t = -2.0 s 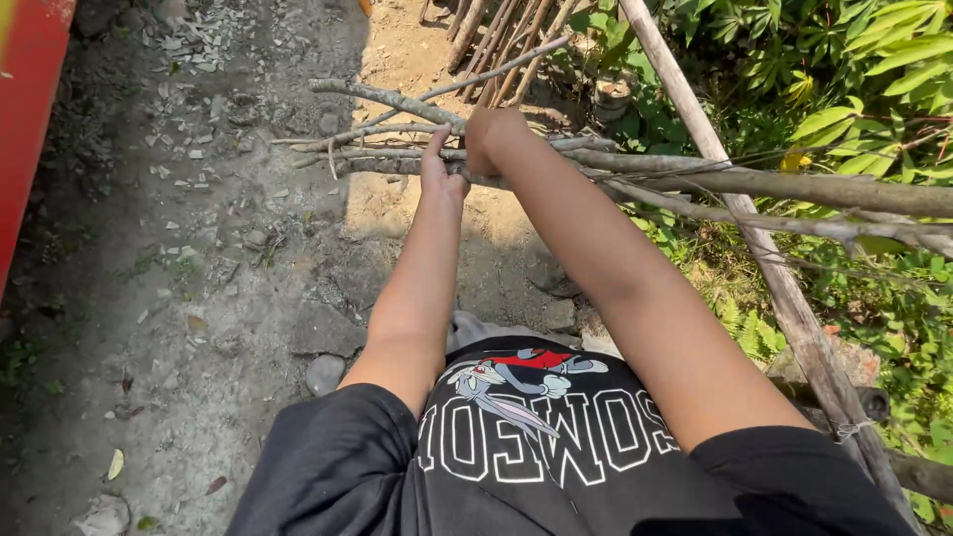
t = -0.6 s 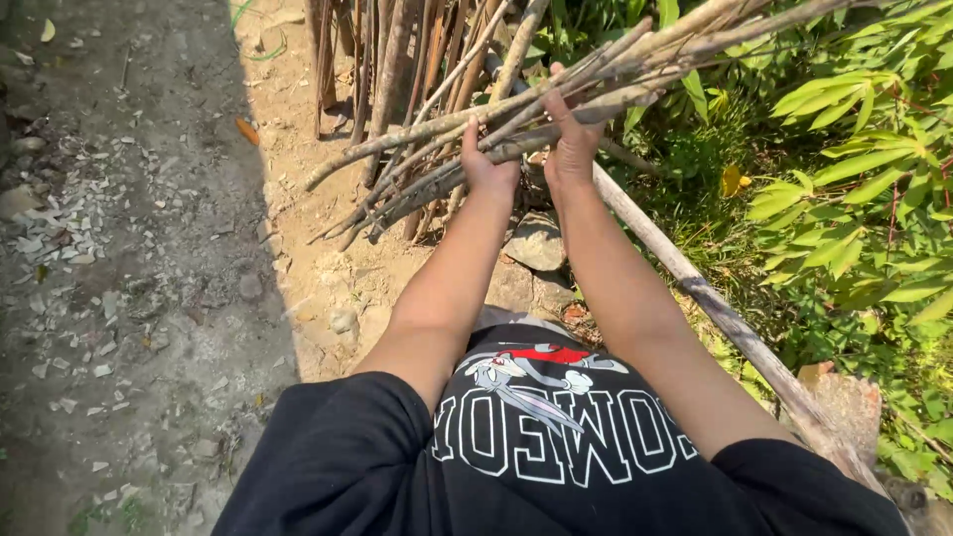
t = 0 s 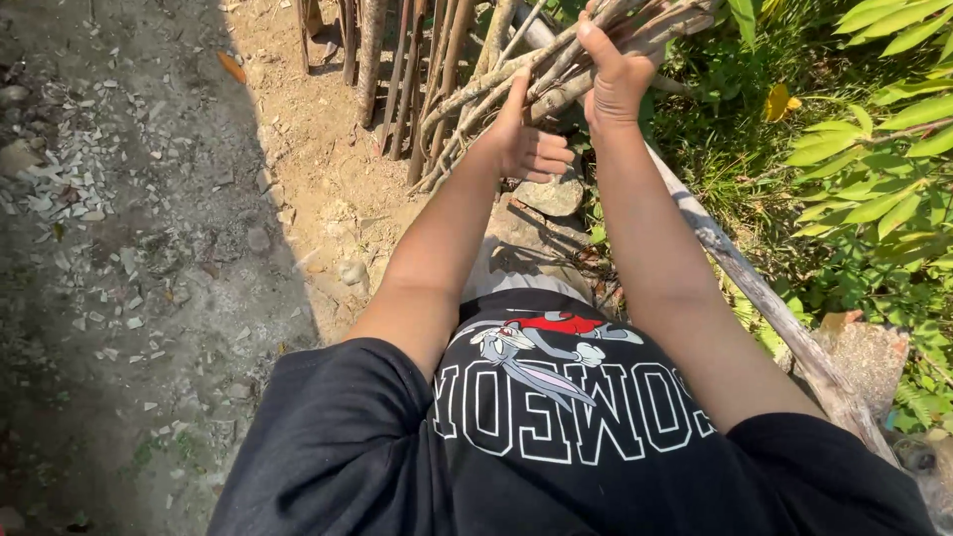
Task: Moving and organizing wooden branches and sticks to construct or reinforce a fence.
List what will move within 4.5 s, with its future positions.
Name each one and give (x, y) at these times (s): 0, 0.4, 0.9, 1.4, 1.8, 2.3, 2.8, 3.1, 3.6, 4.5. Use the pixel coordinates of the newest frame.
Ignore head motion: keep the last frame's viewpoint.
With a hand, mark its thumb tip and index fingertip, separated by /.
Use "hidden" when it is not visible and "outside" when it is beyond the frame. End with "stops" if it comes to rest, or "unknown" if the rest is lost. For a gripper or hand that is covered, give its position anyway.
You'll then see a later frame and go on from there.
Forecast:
bundle of thin sticks: (566, 69) (547, 85) (530, 89) (536, 74) (506, 64) stops
left hand: (523, 76)/(558, 140) (534, 86)/(541, 6) (506, 95)/(507, 7) (530, 49)/outside (513, 56)/(512, 40) (601, 136)/(613, 109) (653, 278)/(665, 267) (694, 473)/(713, 465) outside outside
right hand: (585, 30)/outside (548, 39)/(557, 10) (514, 54)/(518, 16) (525, 62)/(545, 35) (533, 61)/(538, 61) (600, 160)/(618, 151) (663, 343)/(672, 340) outside outside outside

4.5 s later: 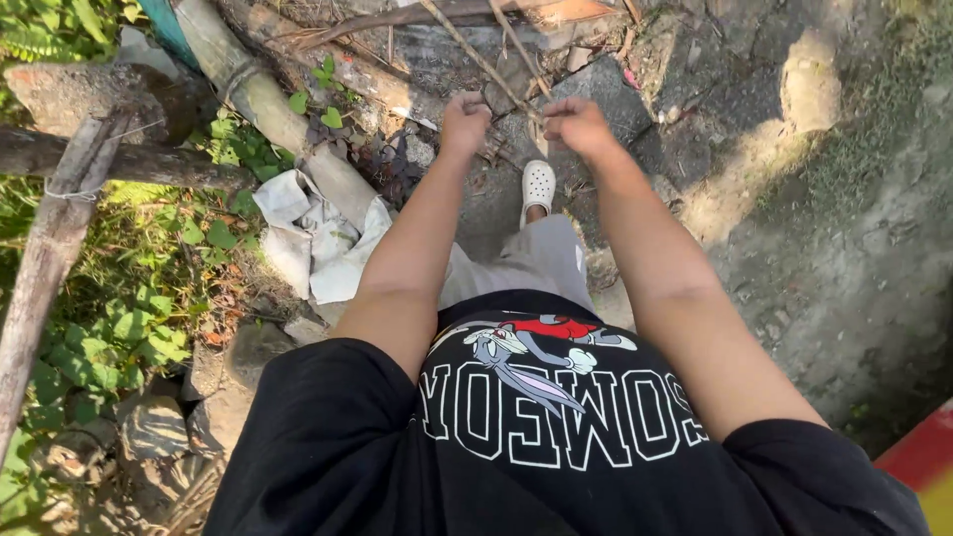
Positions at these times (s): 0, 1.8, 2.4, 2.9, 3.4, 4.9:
long thin tan stick: (515, 42) (449, 60) outside outside (156, 463) hidden
long mottled stick: (474, 54) (443, 70) (393, 9) (194, 23) (184, 451) hidden
dark curved palm frond stalk: (447, 13) (487, 18) outside outside (222, 336) outside
left hand: (486, 106)/(479, 89) (451, 60)/(446, 72) (424, 8)/(411, 17) (282, 9)/(278, 19) (187, 395)/(197, 391) unknown
right hand: (543, 125)/(542, 114) (460, 47)/(455, 20) (437, 9)/outside (349, 3)/outside (273, 299)/(237, 280) outside

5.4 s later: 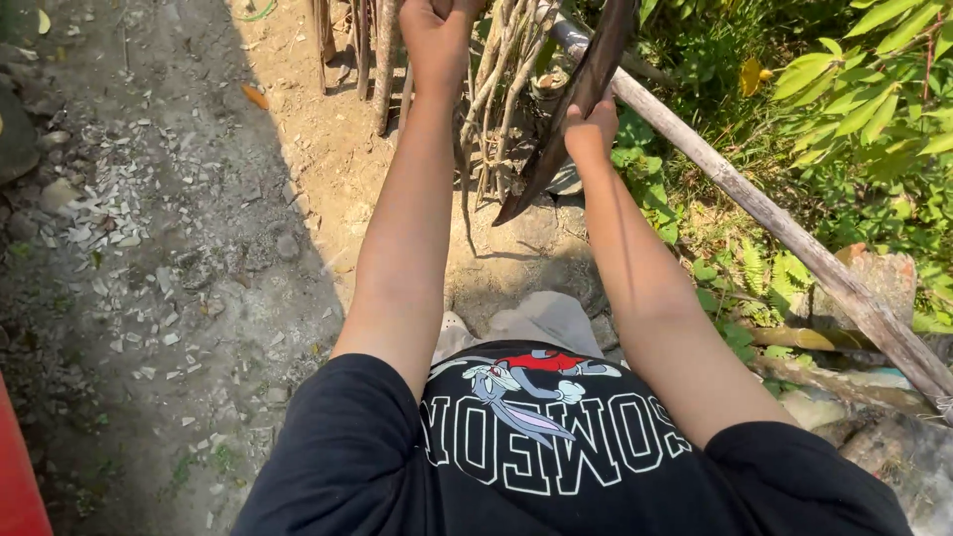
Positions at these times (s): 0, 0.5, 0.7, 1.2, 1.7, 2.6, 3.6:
long thin tan stick: (459, 104) (450, 103) (442, 65) outside outside outside outside
long mottled stick: (447, 30) (440, 71) (420, 19) outside outside outside outside
dark curved palm frond stalk: (584, 89) (552, 93) (550, 80) (491, 37) (410, 60) stops
left hand: outside/(451, 24) (444, 1)/(431, 19) outside/(423, 23) outside outside outside outside
right hand: (574, 103)/(595, 84) (546, 91)/(556, 72) (541, 84)/(551, 67) (475, 20)/(484, 14) (409, 22)/(438, 2) outside (444, 13)/outside

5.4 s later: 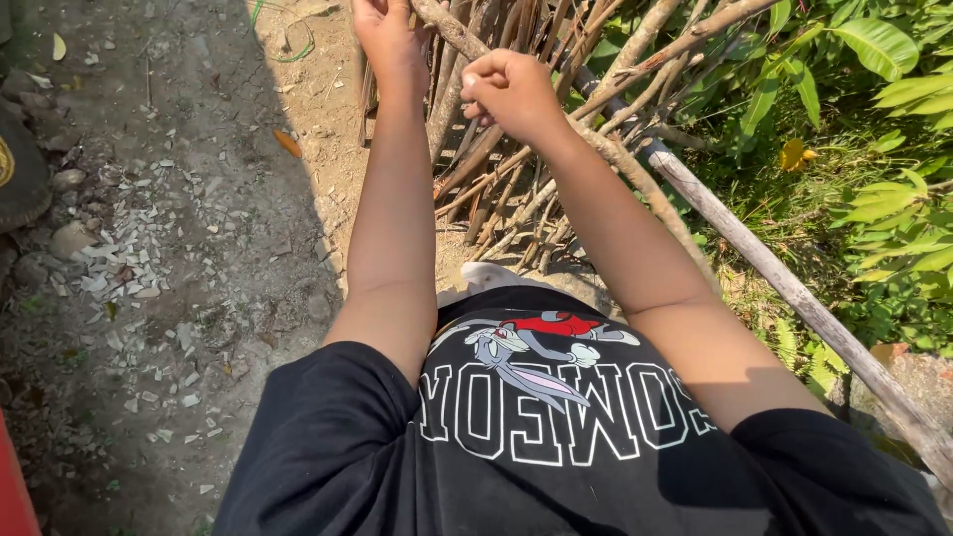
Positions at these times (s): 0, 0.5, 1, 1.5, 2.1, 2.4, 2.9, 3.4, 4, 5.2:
long mottled stick: (521, 86) (492, 111) (478, 103) (471, 73) (462, 51) (432, 45) (432, 45) (432, 45) (432, 45) hidden
left hand: outside (486, 38)/(486, 36) (472, 62)/(454, 36) (440, 73)/(424, 49) (366, 19)/(359, 3) (377, 12)/outside (452, 24)/(447, 1) (536, 81)/(557, 68) (732, 454)/(744, 455) outside

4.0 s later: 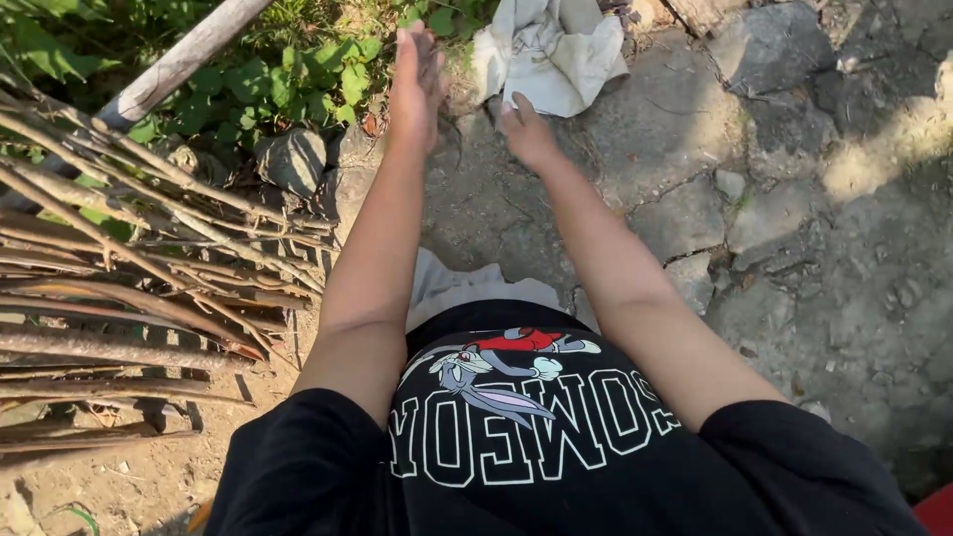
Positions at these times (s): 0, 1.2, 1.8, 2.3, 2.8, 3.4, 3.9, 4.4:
left hand: (399, 40)/(420, 25) outside outside outside outside outside outside outside
right hand: (497, 108)/(507, 89) outside outside outside outside outside outside outside

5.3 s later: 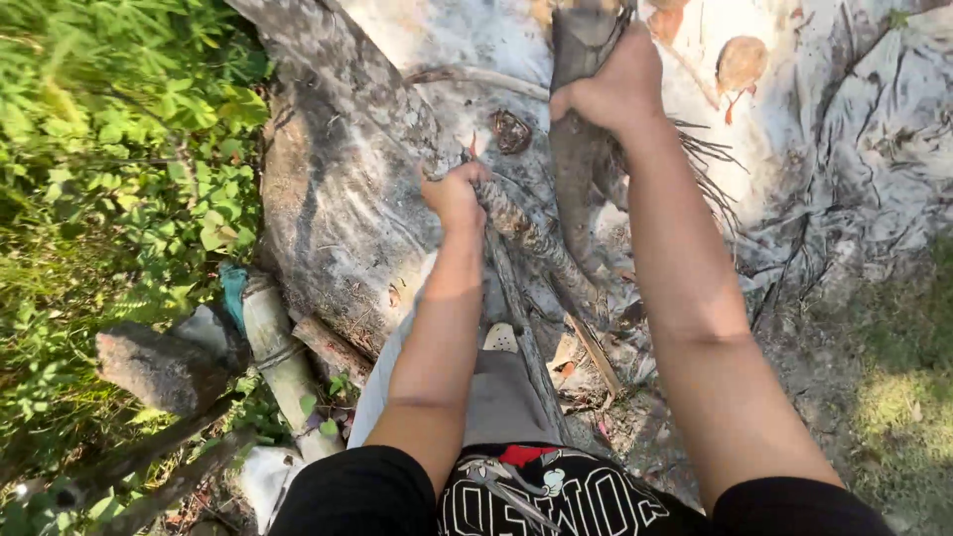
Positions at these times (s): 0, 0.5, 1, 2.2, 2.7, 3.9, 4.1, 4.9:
thick speckled log: (439, 156) (103, 444) outside outside outside outside outside outside
thick forked branch: (584, 127) (405, 261) (139, 461) outside outside outside outside outside
left hand: (475, 166)/(437, 142) (170, 285)/(49, 277) outside outside outside outside outside outside

